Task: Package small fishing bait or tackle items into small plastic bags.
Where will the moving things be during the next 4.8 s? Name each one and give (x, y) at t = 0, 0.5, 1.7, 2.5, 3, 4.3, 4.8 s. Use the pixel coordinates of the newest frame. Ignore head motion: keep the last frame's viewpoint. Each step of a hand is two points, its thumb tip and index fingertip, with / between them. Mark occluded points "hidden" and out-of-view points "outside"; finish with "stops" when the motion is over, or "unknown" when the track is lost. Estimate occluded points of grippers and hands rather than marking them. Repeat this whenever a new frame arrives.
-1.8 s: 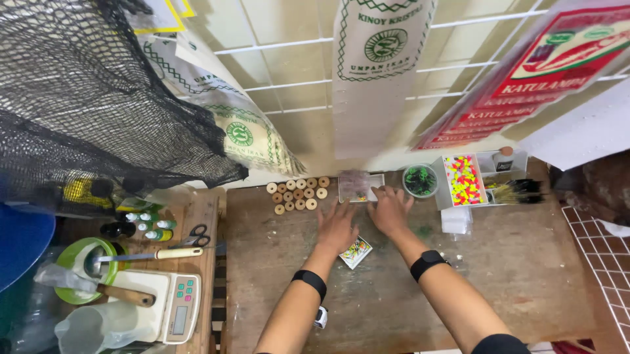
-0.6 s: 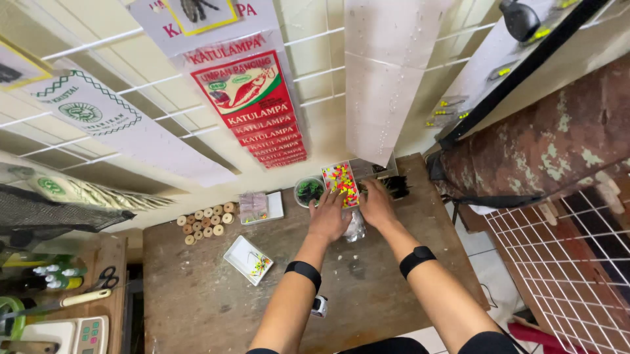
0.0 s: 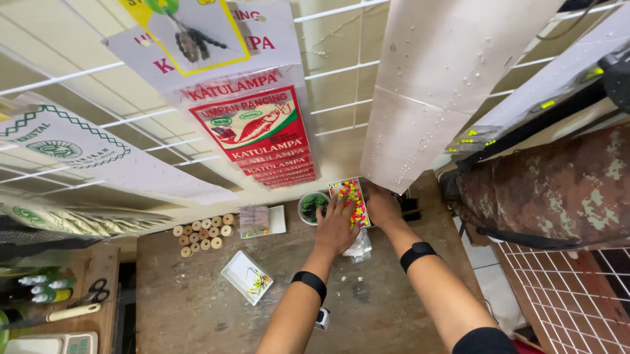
small clear plastic bag: hidden hidden hidden (346, 227) (304, 272) (234, 321) (233, 322)
left hand: (358, 225)/(352, 201) (359, 224)/(354, 200) (359, 224)/(355, 201) (344, 232)/(339, 217) (298, 279)/(297, 272) (236, 333)/(228, 316) (235, 332)/(228, 317)
right hand: (371, 200)/(368, 182) (371, 196)/(368, 178) (373, 194)/(374, 193) (351, 227)/(353, 222) (309, 271)/(311, 267) (241, 316)/(247, 310) (238, 318)/(242, 312)

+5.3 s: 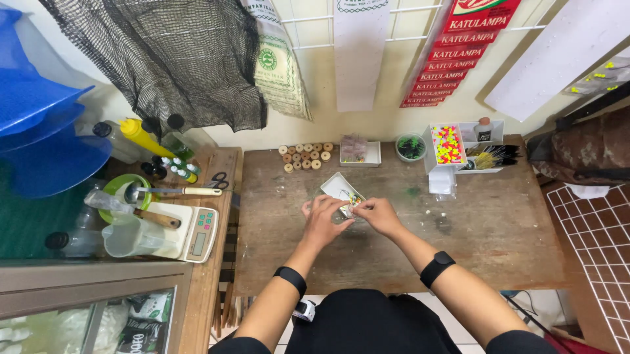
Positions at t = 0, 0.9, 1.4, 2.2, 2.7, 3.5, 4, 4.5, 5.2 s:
small clear plastic bag: (348, 214) (346, 215) (344, 214) (348, 211) (346, 217) (345, 216) (344, 217) (340, 216) (329, 206)
left hand: (352, 222)/(348, 204) (350, 224)/(345, 207) (350, 222)/(344, 207) (344, 213)/(341, 209) (344, 217)/(341, 212) (350, 223)/(345, 207) (349, 225)/(347, 209) (343, 226)/(340, 210) (336, 213)/(330, 200)

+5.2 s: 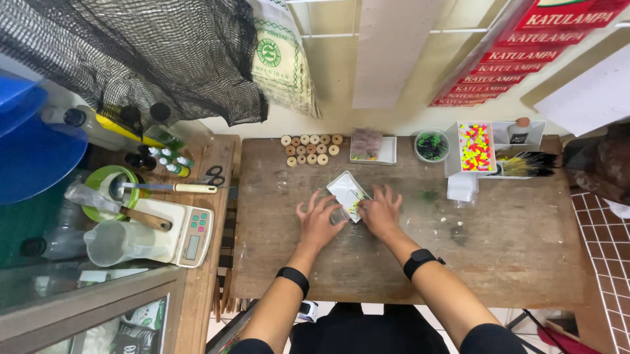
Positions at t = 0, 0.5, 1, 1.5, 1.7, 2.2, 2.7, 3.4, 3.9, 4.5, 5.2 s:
tiny yellow and black tackle piece: hidden hidden hidden hidden (368, 203) (362, 210) (364, 212) (354, 214) (353, 210) stops
left hand: (345, 224)/(340, 208) (345, 221)/(341, 206) (346, 221)/(342, 205) (345, 222)/(340, 206) (349, 221)/(345, 205) (357, 224)/(354, 208) (353, 226)/(348, 211) stops

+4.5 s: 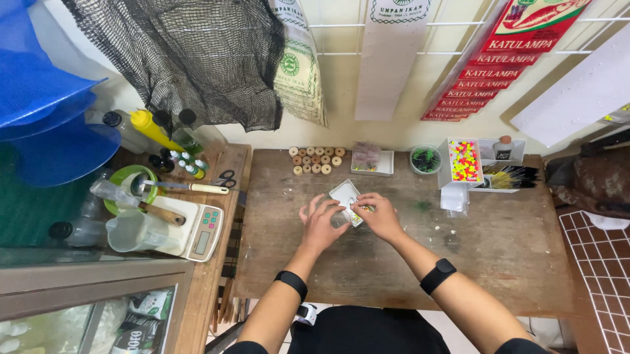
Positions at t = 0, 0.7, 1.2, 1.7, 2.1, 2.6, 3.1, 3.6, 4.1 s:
tiny yellow and black tackle piece: (350, 206) (351, 205) (350, 206) (349, 209) (349, 211) (348, 213) (345, 217) (326, 225) (332, 219)
right hand: (353, 209)/(354, 206) (356, 207)/(357, 204) (355, 208)/(355, 206) (353, 211)/(353, 208) (354, 212)/(354, 209) (351, 216)/(353, 213) (351, 218)/(354, 215) (361, 221)/(360, 216) (352, 213)/(352, 212)

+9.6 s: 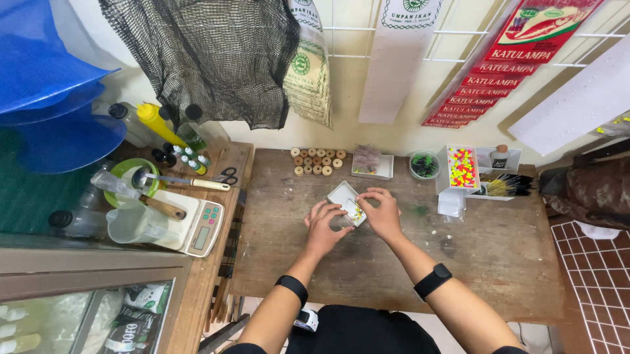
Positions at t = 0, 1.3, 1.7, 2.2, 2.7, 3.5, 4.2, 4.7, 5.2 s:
tiny yellow and black tackle piece: (355, 200) (349, 210) (353, 213) (347, 220) (330, 224) hidden hidden hidden hidden
left hand: (352, 231)/(345, 215) (351, 228)/(345, 213) (350, 226)/(341, 210) (350, 226)/(344, 210) (342, 228)/(337, 213) (346, 222)/(340, 208) (355, 218)/(347, 205) (351, 228)/(343, 215) (352, 228)/(344, 215)
right hand: (358, 201)/(360, 197) (354, 215)/(351, 209) (360, 219)/(358, 213) (355, 226)/(354, 217) (365, 227)/(365, 219) (355, 216)/(353, 213) (364, 203)/(362, 200) (361, 204)/(357, 201) (368, 211)/(368, 205)

